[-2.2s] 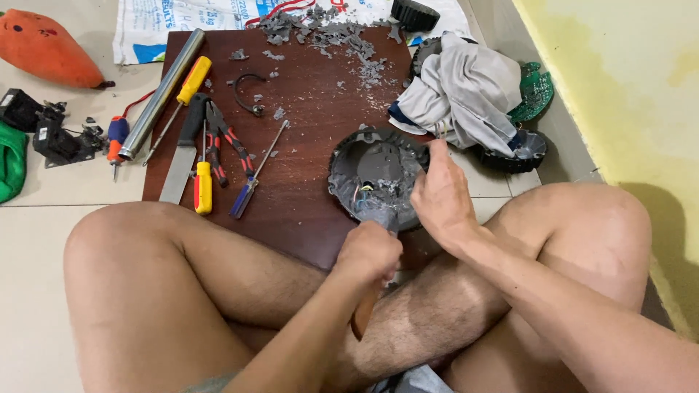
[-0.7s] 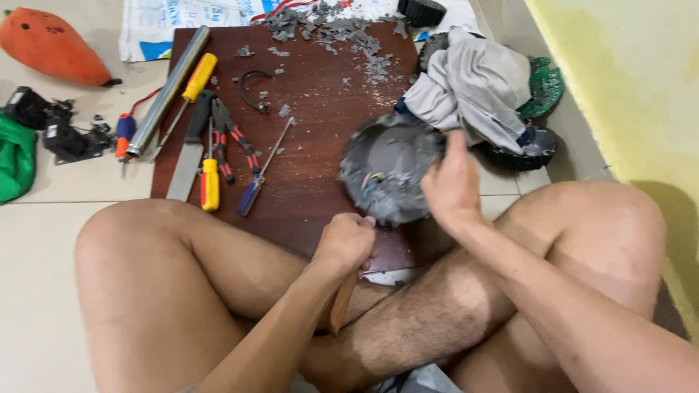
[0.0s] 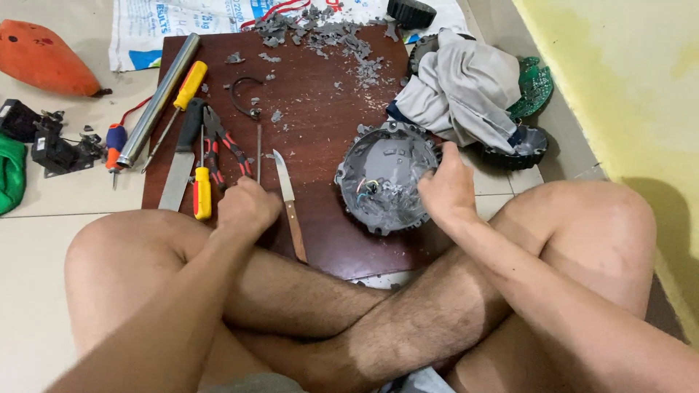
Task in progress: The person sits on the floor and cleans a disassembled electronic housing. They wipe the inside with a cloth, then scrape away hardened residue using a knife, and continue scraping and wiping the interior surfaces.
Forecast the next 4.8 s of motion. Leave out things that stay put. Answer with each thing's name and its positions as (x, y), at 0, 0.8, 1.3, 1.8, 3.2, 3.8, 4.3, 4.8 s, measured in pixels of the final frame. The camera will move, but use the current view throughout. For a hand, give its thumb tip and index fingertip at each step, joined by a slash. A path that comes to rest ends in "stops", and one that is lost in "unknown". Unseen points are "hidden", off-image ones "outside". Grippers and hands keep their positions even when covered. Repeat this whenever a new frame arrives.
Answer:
round gray and black finned housing: (390, 178) (394, 173) (386, 179) (389, 179) (396, 193) (398, 193) (403, 188) (393, 213)
screwdriver with translucent blue handle: (259, 177) (370, 240) (357, 230) hidden (347, 260) (375, 257) (376, 258) (351, 253)
left hand: (251, 190)/(247, 190) (359, 249)/(370, 252) (342, 232)/(354, 242) (370, 272)/(365, 272) (345, 266)/(360, 258) (373, 273)/(384, 271) (363, 292)/(365, 275) (346, 270)/(350, 267)
right hand: (433, 175)/(437, 155) (441, 162)/(438, 136) (429, 165)/(428, 138) (437, 170)/(440, 139) (421, 165)/(420, 142) (420, 165)/(425, 140) (438, 169)/(442, 146) (423, 200)/(430, 170)

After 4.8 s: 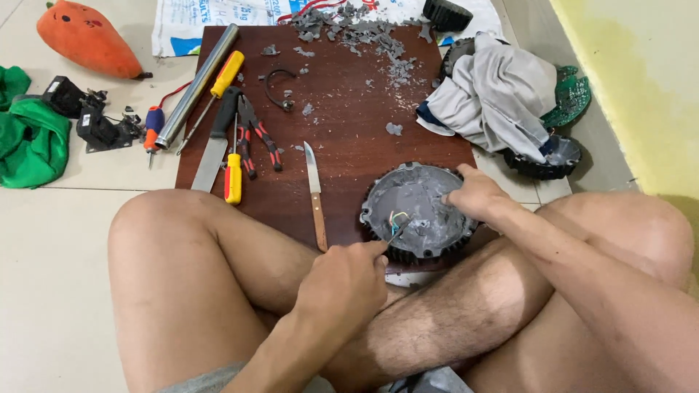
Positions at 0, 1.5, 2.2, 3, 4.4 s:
screwdriver with translucent blue handle: (386, 246) hidden hidden (369, 215) (362, 224)
left hand: (378, 263)/(380, 261) (388, 226)/(392, 230) (409, 204)/(405, 209) (353, 232)/(361, 222) (352, 245)/(359, 227)
right hand: (451, 202)/(460, 173) (446, 193)/(451, 176) (446, 193)/(450, 179) (417, 189)/(422, 172) (461, 114)/(486, 112)

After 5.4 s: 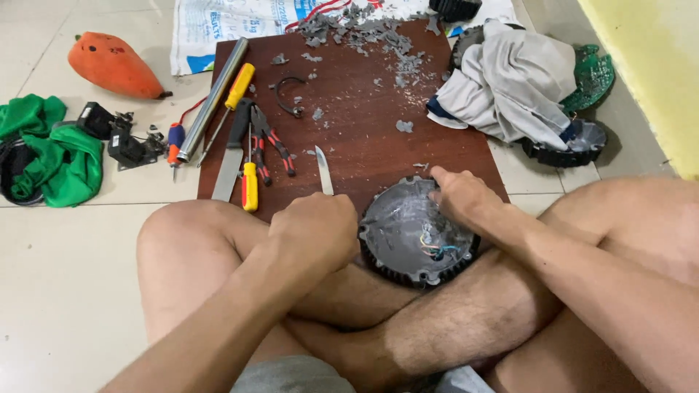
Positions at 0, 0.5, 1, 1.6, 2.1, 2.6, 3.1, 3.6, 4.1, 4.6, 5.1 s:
round gray and black finned housing: (419, 231) (423, 226) (423, 227) (418, 233) (417, 236) (418, 231) (417, 230) (427, 207) (422, 188) (434, 183) (436, 182)
screwdriver with translucent blue handle: (360, 227) (354, 228) (347, 216) (353, 230) (357, 236) (368, 238) (360, 227) (355, 237) (355, 197) (375, 225) (377, 228)
left hand: (334, 235)/(336, 237) (339, 238)/(347, 232) (342, 226)/(350, 220) (340, 254)/(341, 244) (333, 242)/(332, 249) (346, 255)/(340, 258) (328, 236)/(331, 249) (327, 257)/(339, 252) (323, 211)/(331, 208) (351, 238)/(358, 241) (357, 241)/(364, 236)
right hand: (430, 198)/(431, 181) (433, 191)/(437, 180) (430, 194)/(433, 182) (422, 200)/(424, 189) (421, 199)/(422, 185) (425, 197)/(425, 184) (422, 198)/(427, 180) (433, 182)/(456, 161) (457, 165)/(450, 135) (475, 151)/(447, 124) (477, 147)/(451, 120)

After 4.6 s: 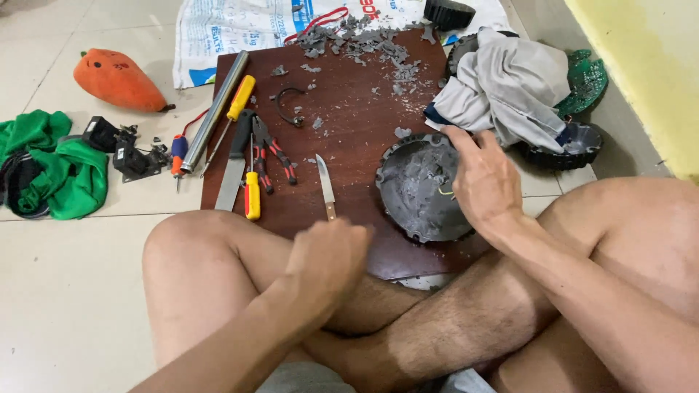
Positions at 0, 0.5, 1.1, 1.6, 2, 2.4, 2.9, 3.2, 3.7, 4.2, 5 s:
round gray and black finned housing: (427, 188) (428, 187) (425, 193) (426, 195) (425, 195) (426, 196) (421, 197) (419, 198) (421, 200) (420, 204) (418, 197)
screwdriver with translucent blue handle: (371, 229) (374, 232) (370, 228) (375, 234) (374, 237) (384, 244) (358, 214) (359, 213) (362, 216) (367, 229) (374, 256)
left hand: (348, 243)/(355, 246) (354, 245)/(362, 240) (342, 242)/(349, 246) (346, 248)/(358, 239) (349, 257)/(353, 255) (351, 255)/(356, 255) (342, 243)/(344, 225) (346, 237)/(340, 234) (345, 253)/(345, 248) (342, 261)/(344, 260) (360, 265)/(350, 272)
right hand: (469, 155)/(441, 129) (471, 151)/(444, 124) (470, 161)/(442, 136) (472, 163)/(443, 140) (473, 166)/(444, 141) (470, 169)/(444, 140) (460, 170)/(439, 138) (457, 171)/(435, 140) (458, 173)/(434, 140) (459, 177)/(435, 143) (459, 168)/(437, 134)

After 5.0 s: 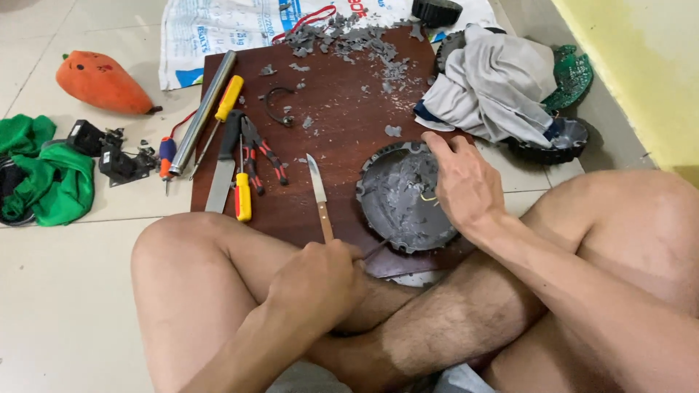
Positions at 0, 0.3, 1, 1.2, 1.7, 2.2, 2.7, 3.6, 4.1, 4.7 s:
round gray and black finned housing: (408, 198) (410, 198) (409, 206) (405, 207) (428, 217) (423, 217) (423, 231) (420, 222) stops
screwdriver with translucent blue handle: (365, 258) (373, 250) (371, 266) (369, 259) (370, 254) (360, 249) (361, 249) (362, 249) (362, 239) (364, 225)
left hand: (351, 268)/(342, 275) (357, 275)/(352, 276) (354, 287)/(342, 293) (350, 283)/(343, 285) (351, 267)/(355, 271) (337, 264)/(341, 268) (363, 254)/(356, 252) (356, 268)/(354, 273) (348, 258)/(352, 252) (351, 250)/(359, 240)
right hand: (449, 168)/(426, 133) (450, 167)/(430, 133) (450, 180)/(431, 146) (445, 176)/(427, 143) (442, 181)/(467, 169) (411, 174)/(422, 163) (390, 172)/(399, 175) (400, 165)/(412, 169) (406, 167)/(415, 167) (403, 170)/(411, 170)

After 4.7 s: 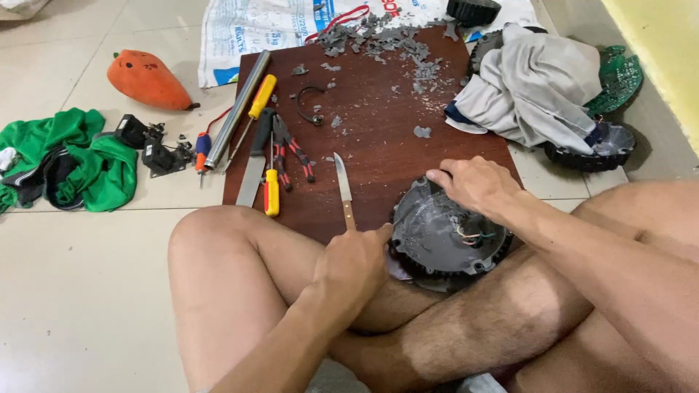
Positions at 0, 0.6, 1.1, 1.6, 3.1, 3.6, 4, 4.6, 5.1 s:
round gray and black finned housing: (450, 229) (447, 231) (447, 227) (447, 227) (445, 237) (439, 234) (436, 233) (434, 237) (435, 240)
screwdriver with translucent blue handle: (393, 226) (393, 242) (394, 253) (398, 256) (401, 247) (392, 248) (393, 249) (401, 241) (393, 261)
left hand: (380, 250)/(388, 241) (373, 268)/(375, 272) (387, 286)/(385, 267) (391, 280)/(393, 261) (378, 279)/(383, 266) (378, 277)/(381, 263) (380, 271)/(385, 261) (390, 274)/(387, 270) (380, 286)/(384, 267)
right hand: (434, 172)/(442, 173) (430, 171)/(440, 177) (430, 172)/(438, 175) (429, 171)/(440, 176) (423, 178)/(431, 184) (444, 171)/(444, 174) (438, 174)/(439, 178) stops

